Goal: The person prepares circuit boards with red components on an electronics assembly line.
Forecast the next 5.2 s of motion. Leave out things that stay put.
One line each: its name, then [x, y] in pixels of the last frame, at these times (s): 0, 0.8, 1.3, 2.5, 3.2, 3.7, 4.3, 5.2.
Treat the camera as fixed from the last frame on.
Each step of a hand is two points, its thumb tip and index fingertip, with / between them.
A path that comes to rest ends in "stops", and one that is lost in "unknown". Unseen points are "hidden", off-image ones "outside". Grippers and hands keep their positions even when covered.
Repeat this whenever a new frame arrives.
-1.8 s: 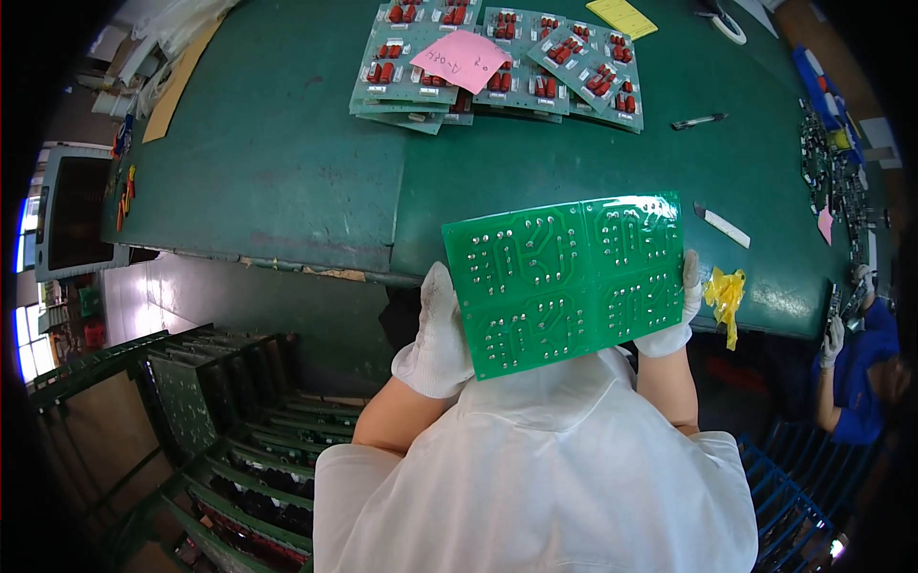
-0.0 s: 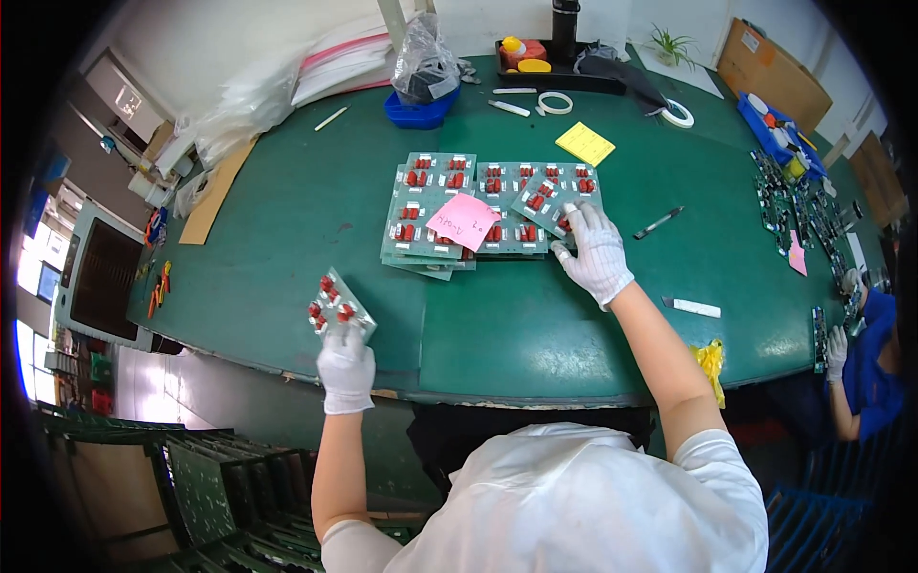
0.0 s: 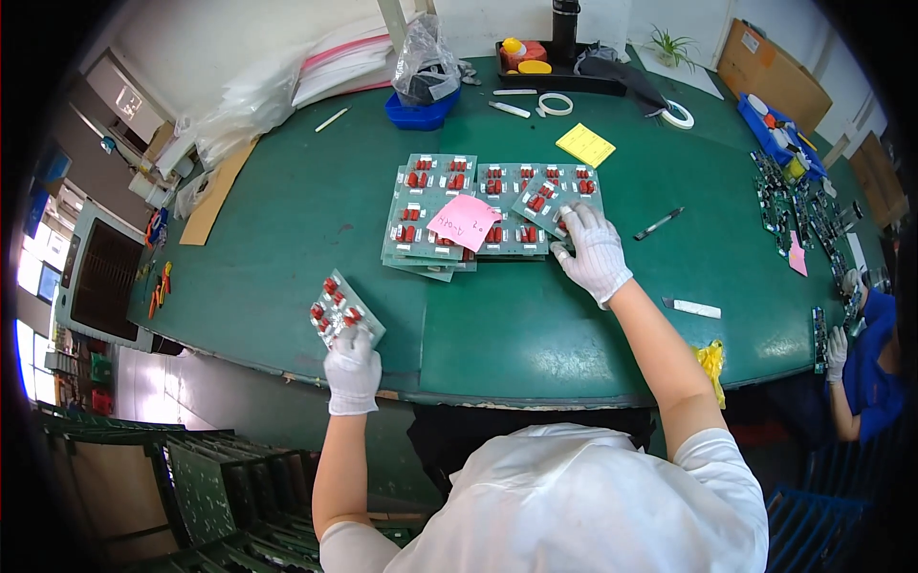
green circuit board panel with red capacitors: [344, 312] [357, 329] stops
small circuit board with red capacitors: [551, 205] [638, 168] [634, 190] stops
green circuit board panel with red capacitors: [578, 198] [578, 198] [575, 205] [582, 263] [553, 349] [550, 349] [545, 347] [544, 343]
left hand: [364, 350]/[363, 328] [449, 369]/[430, 349] [459, 358]/[445, 343] [474, 365]/[479, 345] [514, 401]/[522, 368] [503, 400]/[514, 369] [502, 394]/[510, 365] [503, 392]/[509, 361]
right hand: [562, 243]/[570, 210] [625, 183]/[644, 176] [581, 219]/[611, 217] [636, 272]/[623, 266] [614, 358]/[597, 344] [611, 365]/[596, 344] [605, 365]/[593, 342] [604, 359]/[594, 338]

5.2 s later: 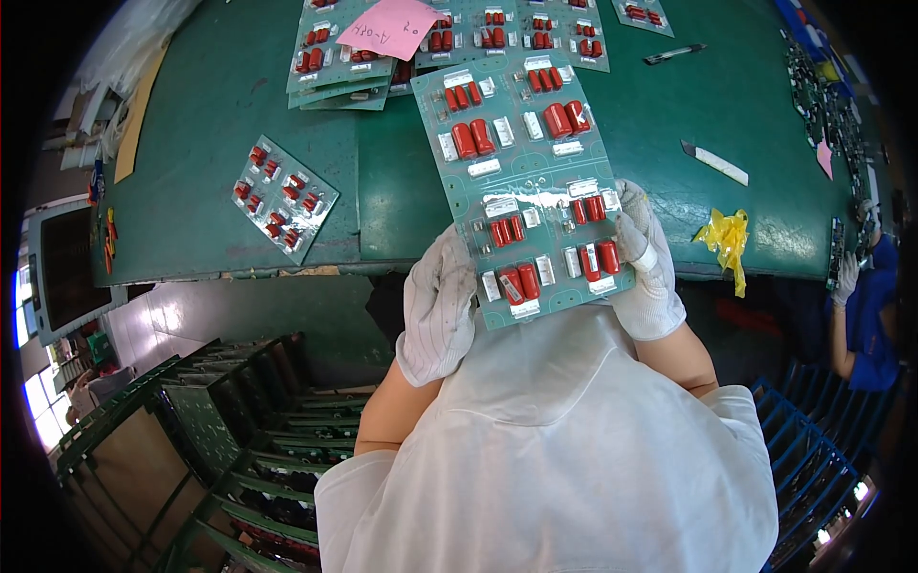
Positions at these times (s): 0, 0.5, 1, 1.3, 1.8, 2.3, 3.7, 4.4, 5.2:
left hand: [465, 261]/[473, 213] [465, 264]/[469, 216] [467, 260]/[478, 219] [465, 261]/[478, 222] [472, 281]/[478, 231] [460, 264]/[473, 226] [457, 271]/[464, 231] [461, 275]/[470, 241] [468, 268]/[484, 245]
right hand: [621, 218]/[600, 182] [650, 205]/[605, 185] [637, 205]/[606, 187] [636, 208]/[606, 186] [630, 207]/[605, 197] [626, 211]/[608, 200] [634, 217]/[610, 206] [631, 227]/[614, 209] [631, 226]/[612, 208]

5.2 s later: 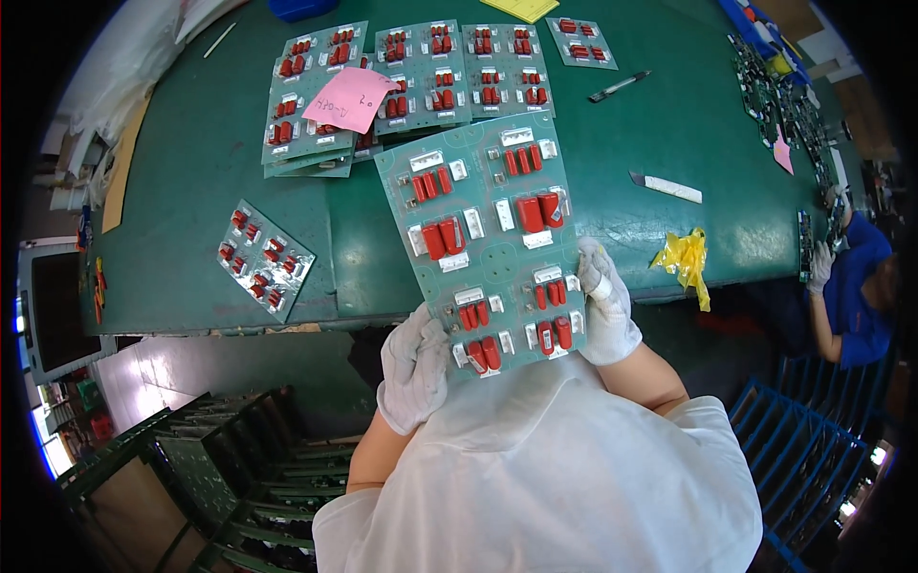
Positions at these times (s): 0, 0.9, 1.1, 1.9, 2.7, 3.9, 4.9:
left hand: [432, 322]/[447, 299] [458, 332]/[461, 297] [463, 330]/[474, 308] [458, 331]/[473, 313] [448, 334]/[455, 302] [449, 338]/[452, 303] [445, 322]/[442, 282]
right hand: [580, 267]/[563, 252] [589, 244]/[562, 232] [585, 243]/[564, 233] [589, 252]/[568, 234] [586, 253]/[568, 252] [589, 253]/[569, 258] [583, 248]/[566, 239]

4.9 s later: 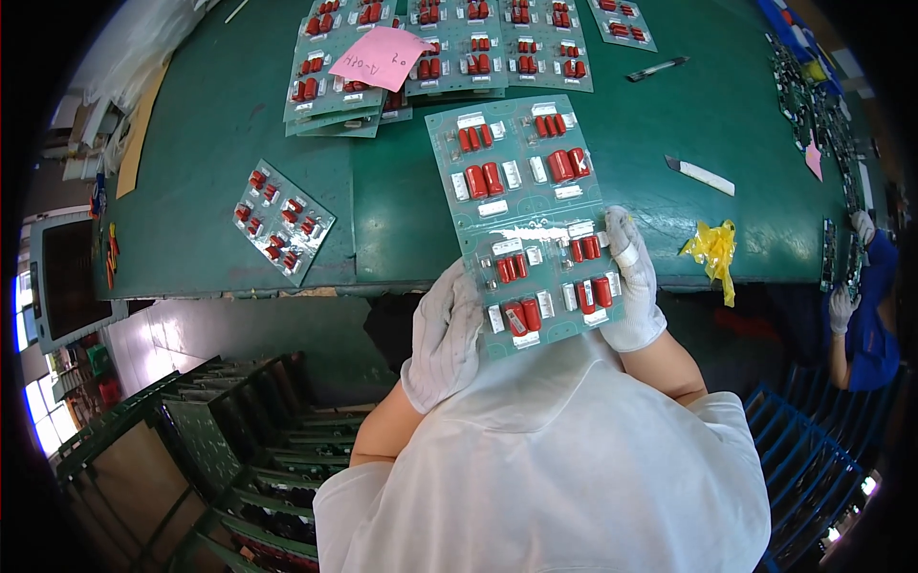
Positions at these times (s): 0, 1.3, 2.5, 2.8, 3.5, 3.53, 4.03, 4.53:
green circuit board panel with red capacitors: [528, 222] [524, 213] [563, 261] [572, 254] [572, 218] [569, 217] [544, 219] [573, 236]
left hand: [469, 291]/[468, 249] [470, 282]/[480, 244] [490, 330]/[493, 281] [497, 323]/[506, 277] [495, 281]/[486, 225] [483, 278]/[476, 220] [541, 338]/[469, 184] [557, 294]/[505, 172]
right hand: [617, 225]/[600, 215] [617, 214]/[595, 204] [651, 270]/[625, 257] [656, 277]/[629, 249] [652, 250]/[632, 233] [652, 250]/[632, 233] [634, 224]/[599, 207] [646, 206]/[586, 198]

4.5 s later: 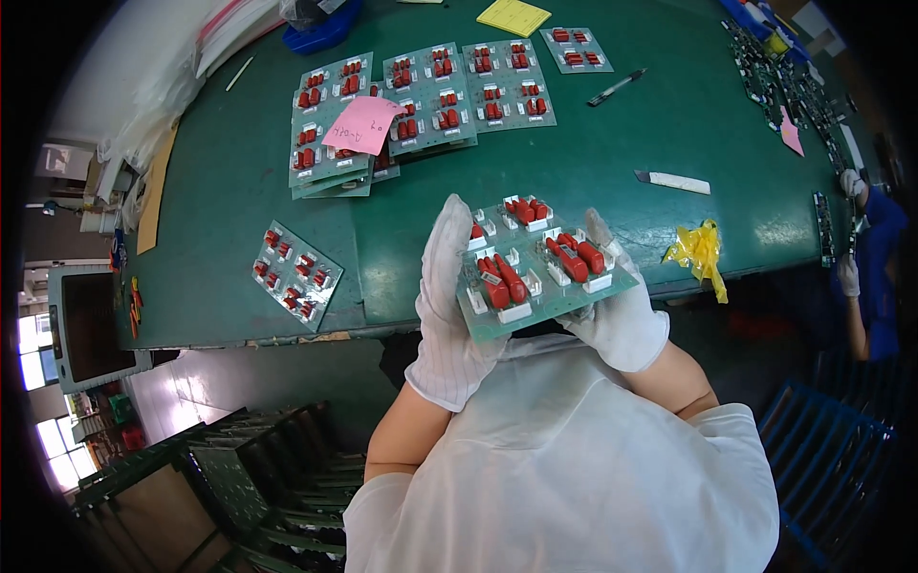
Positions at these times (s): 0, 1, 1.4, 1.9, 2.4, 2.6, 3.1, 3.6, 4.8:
green circuit board panel with red capacitors: [534, 258] [514, 290] [490, 304] [517, 238] [494, 260] [503, 289] [501, 292] [479, 293] [476, 281]
white utility knife: [674, 180] [674, 180] [674, 180] [674, 180] [674, 180] [674, 180] [674, 180] [658, 180] [519, 316]
small piece of yellow tape: hidden hidden hidden hidden [481, 311] [446, 339] [448, 337] [449, 325] [476, 307]
left hand: [519, 308]/[464, 213] [519, 399]/[384, 299] [488, 346]/[349, 285] [501, 335]/[457, 248] [448, 308]/[440, 258] [401, 323]/[415, 274] [390, 331]/[404, 289] [398, 309]/[411, 277] [419, 285]/[455, 279]
right hand: [603, 220]/[548, 224] [580, 266]/[541, 260] [564, 280]/[526, 276] [579, 246]/[565, 249] [652, 234]/[601, 240] [638, 210]/[616, 208] [618, 210]/[618, 190] [675, 182]/[671, 173] [531, 326]/[520, 287]

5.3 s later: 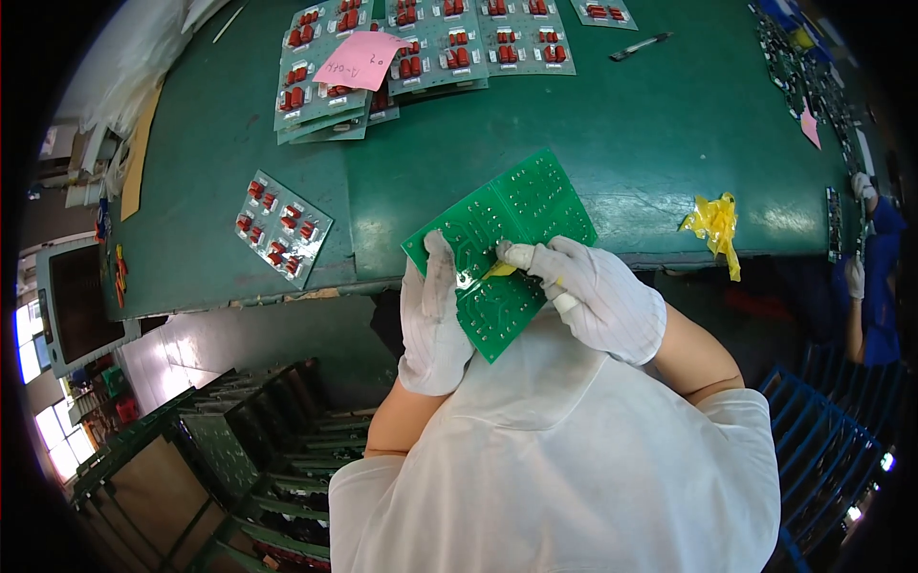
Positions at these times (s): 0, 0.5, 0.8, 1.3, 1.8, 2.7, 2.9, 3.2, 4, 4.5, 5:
green circuit board panel with red capacitors: [502, 246] [521, 244] [508, 228] [545, 273] [547, 271] [553, 264] [554, 265] [556, 265] [556, 270] [556, 275] [557, 282]
white utility knife: [531, 269] [584, 234] [615, 213] [663, 181] [646, 177] [651, 172] [654, 173] [655, 173] hidden hidden hidden
small piece of yellow tape: [501, 268] [741, 198] [709, 230] hidden hidden hidden hidden hidden hidden hidden hidden
left hand: [434, 235]/[477, 236] [426, 232]/[464, 216] [403, 222]/[427, 200] [372, 224]/[483, 208] [391, 219]/[466, 209] [396, 214]/[468, 204] [394, 216]/[468, 206] [396, 216]/[473, 210] [389, 220]/[480, 215] [390, 228]/[472, 221] [387, 234]/[454, 226]
right hand: [549, 296]/[511, 250] [740, 229]/[735, 197] [718, 263]/[720, 230] [690, 183]/[648, 165] [656, 183]/[638, 176] [661, 179]/[642, 167] [663, 182]/[644, 168] [669, 183]/[648, 165] [678, 183]/[653, 167] [676, 189]/[652, 173] [686, 201]/[658, 182]

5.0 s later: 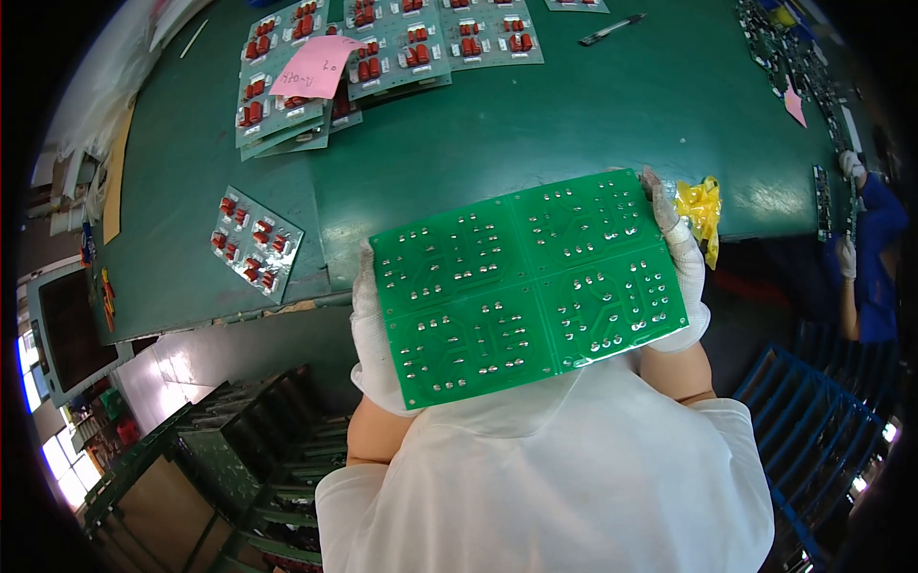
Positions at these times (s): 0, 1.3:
right hand: [665, 192]/[635, 173] [654, 187]/[606, 173]

